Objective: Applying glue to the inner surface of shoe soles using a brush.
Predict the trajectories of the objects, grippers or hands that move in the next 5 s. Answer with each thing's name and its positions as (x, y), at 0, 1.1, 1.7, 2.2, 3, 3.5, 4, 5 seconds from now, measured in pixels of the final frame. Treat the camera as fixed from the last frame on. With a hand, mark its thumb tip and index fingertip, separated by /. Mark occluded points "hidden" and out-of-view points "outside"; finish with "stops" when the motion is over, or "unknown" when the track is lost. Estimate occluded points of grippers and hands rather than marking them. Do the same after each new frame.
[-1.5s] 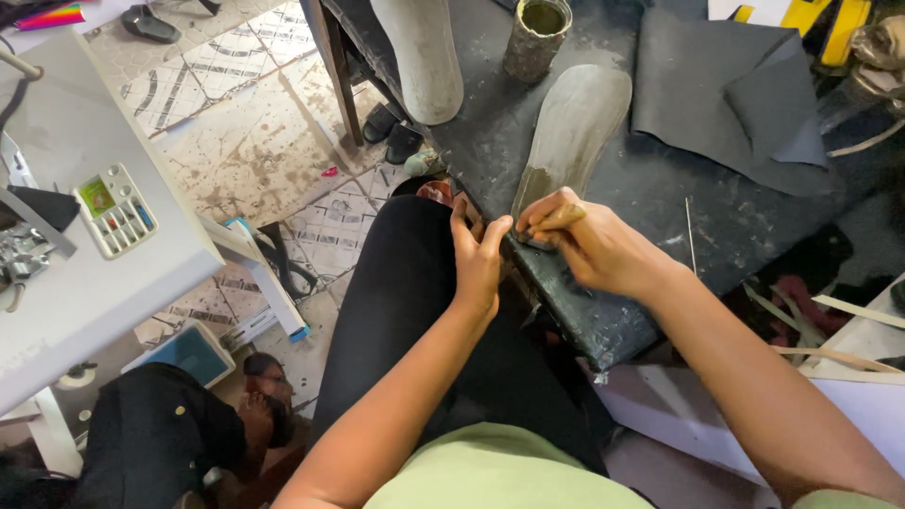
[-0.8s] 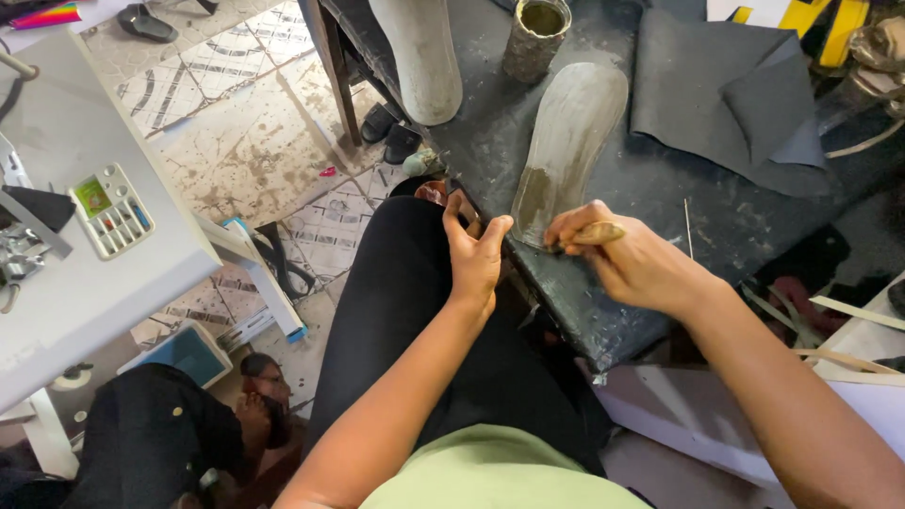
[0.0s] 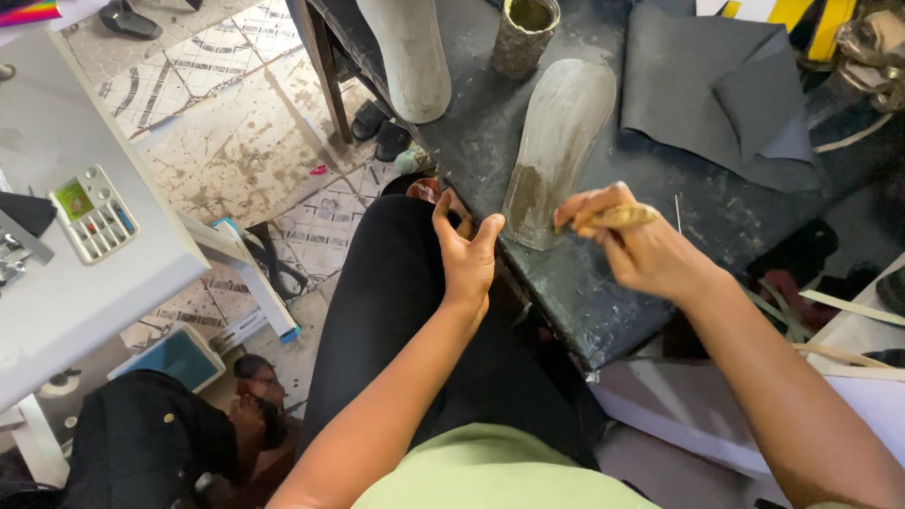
wooden-handled glue brush: (608, 219) (589, 164) (560, 124) (571, 97) (540, 91) (531, 72) (539, 63) (539, 173)
right hand: (593, 235)/(583, 223) (563, 190)/(589, 170) (543, 153)/(571, 131) (550, 127)/(581, 106) (522, 127)/(543, 95) (520, 109)/(543, 81) (525, 99)/(547, 69) (535, 181)/(551, 150)

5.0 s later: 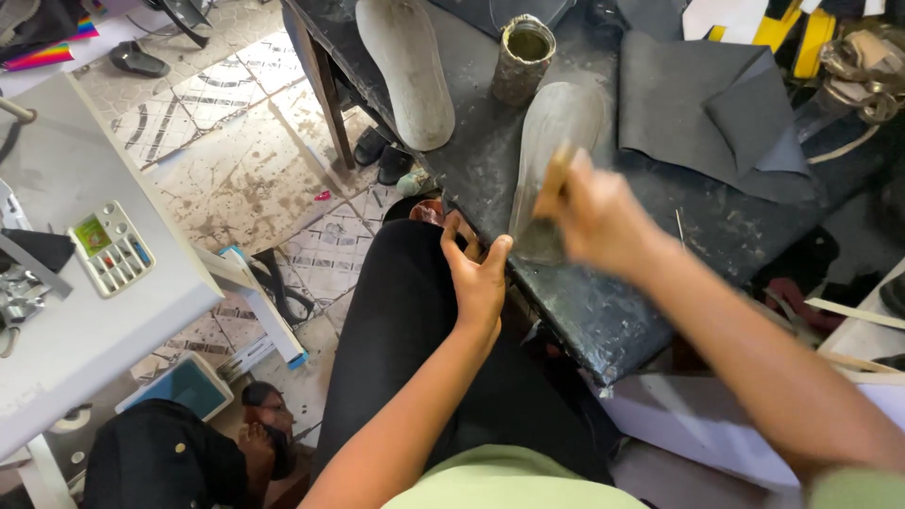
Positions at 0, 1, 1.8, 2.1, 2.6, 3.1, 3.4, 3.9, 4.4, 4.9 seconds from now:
wooden-handled glue brush: (549, 191) (610, 90) (594, 106) (558, 222) (717, 237) (801, 281) (812, 293) (707, 275) (693, 277) (695, 281)
round metal can lid: hidden hidden hidden hidden hidden hidden hidden hidden (530, 9) (560, 19)
left hand: (505, 239)/(459, 215) (509, 238)/(462, 215) (510, 238)/(462, 215) (509, 236)/(464, 212) (514, 238)/(473, 214) (474, 209)/(426, 170) (609, 251)/(513, 169) (530, 36)/(494, 29) outside (537, 1)/outside
right hand: (545, 199)/(560, 168) (590, 117)/(621, 98) (583, 127)/(608, 101) (570, 236)/(576, 224) (736, 240)/(712, 234) (815, 294)/(804, 283) (812, 318)/(800, 301) (706, 278)/(702, 252) (680, 279)/(669, 255) (680, 282)/(669, 258)

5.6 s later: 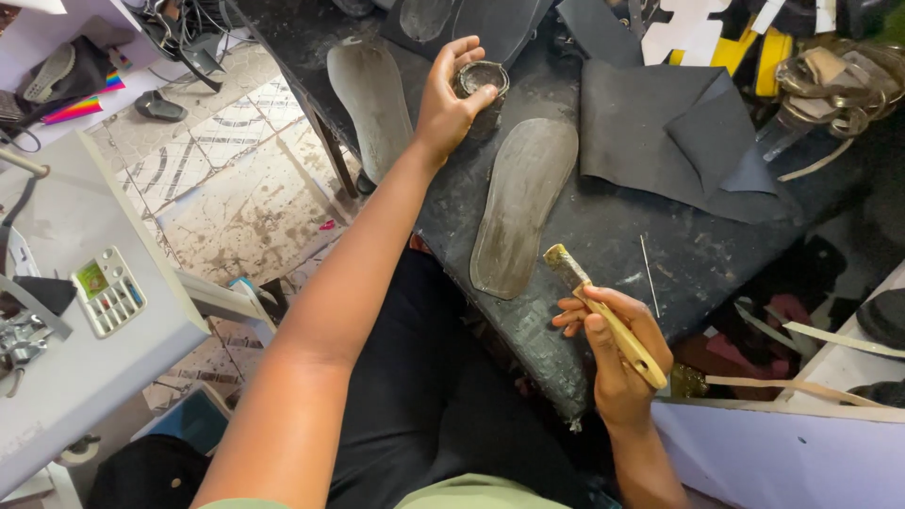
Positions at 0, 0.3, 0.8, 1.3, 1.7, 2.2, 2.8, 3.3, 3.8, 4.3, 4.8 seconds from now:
wooden-handled glue brush: (605, 315) (603, 314) (622, 323) (618, 253) (670, 275) (735, 237) (740, 265) stops
glue-crusted tin can: (479, 100) (482, 100) (476, 95) (561, 245) (625, 258) (699, 237) (699, 245) stops
round metal can lid: (482, 79) (487, 78) (477, 71) (568, 225) (639, 248) (714, 223) (717, 236) stops
grey shoe sole with wet glue: (522, 206) (522, 206) (522, 206) (522, 206) (522, 206) (522, 206) (522, 206) (522, 206) (522, 206) (518, 198) (486, 187)
pale grey shoe sole: (372, 109) (372, 109) (372, 109) (372, 109) (372, 109) (372, 109) (372, 109) (366, 112) (349, 92) (350, 109) (350, 109)
left hand: (492, 87)/(478, 39) (495, 93)/(479, 45) (494, 113)/(471, 62) (582, 286)/(541, 197) (632, 284)/(623, 216) (720, 271)/(694, 204) (583, 288)/(585, 220) (409, 178)/(320, 153) (383, 155)/(314, 141) (525, 240)/(450, 172) (508, 237)/(447, 141)
right hand: (594, 314)/(589, 288) (592, 314)/(588, 287) (606, 315)/(628, 309) (601, 308)/(648, 245) (637, 298)/(672, 259) (714, 330)/(779, 279) (676, 373)/(703, 376) (553, 310)/(558, 294) (545, 305)/(550, 288) (547, 309)/(552, 291) (553, 315)/(558, 297)

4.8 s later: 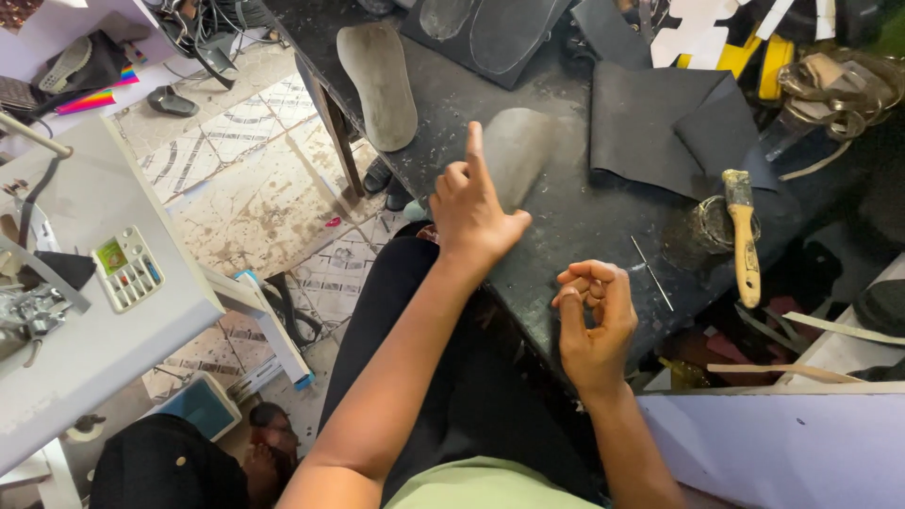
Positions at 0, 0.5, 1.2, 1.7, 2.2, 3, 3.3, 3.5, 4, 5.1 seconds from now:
grey shoe sole with wet glue: (506, 170) (470, 168) (473, 214) stops
left hand: (526, 218)/(473, 122) (511, 202)/(437, 147) (490, 240)/(526, 163) (694, 499)/(703, 313) (549, 242)/(505, 187) (502, 267)/(491, 199) (545, 295)/(569, 249) (618, 437)/(659, 357) (285, 283)/(370, 200) (197, 354)/(324, 245)
right hand: (569, 287)/(575, 269) (564, 285)/(588, 271) (533, 380)/(520, 256) (682, 280)/(669, 169) outside/(862, 337) (765, 458)/(729, 266) (567, 333)/(548, 234) (630, 287)/(533, 236) (889, 346)/(749, 239) outside/(861, 256)

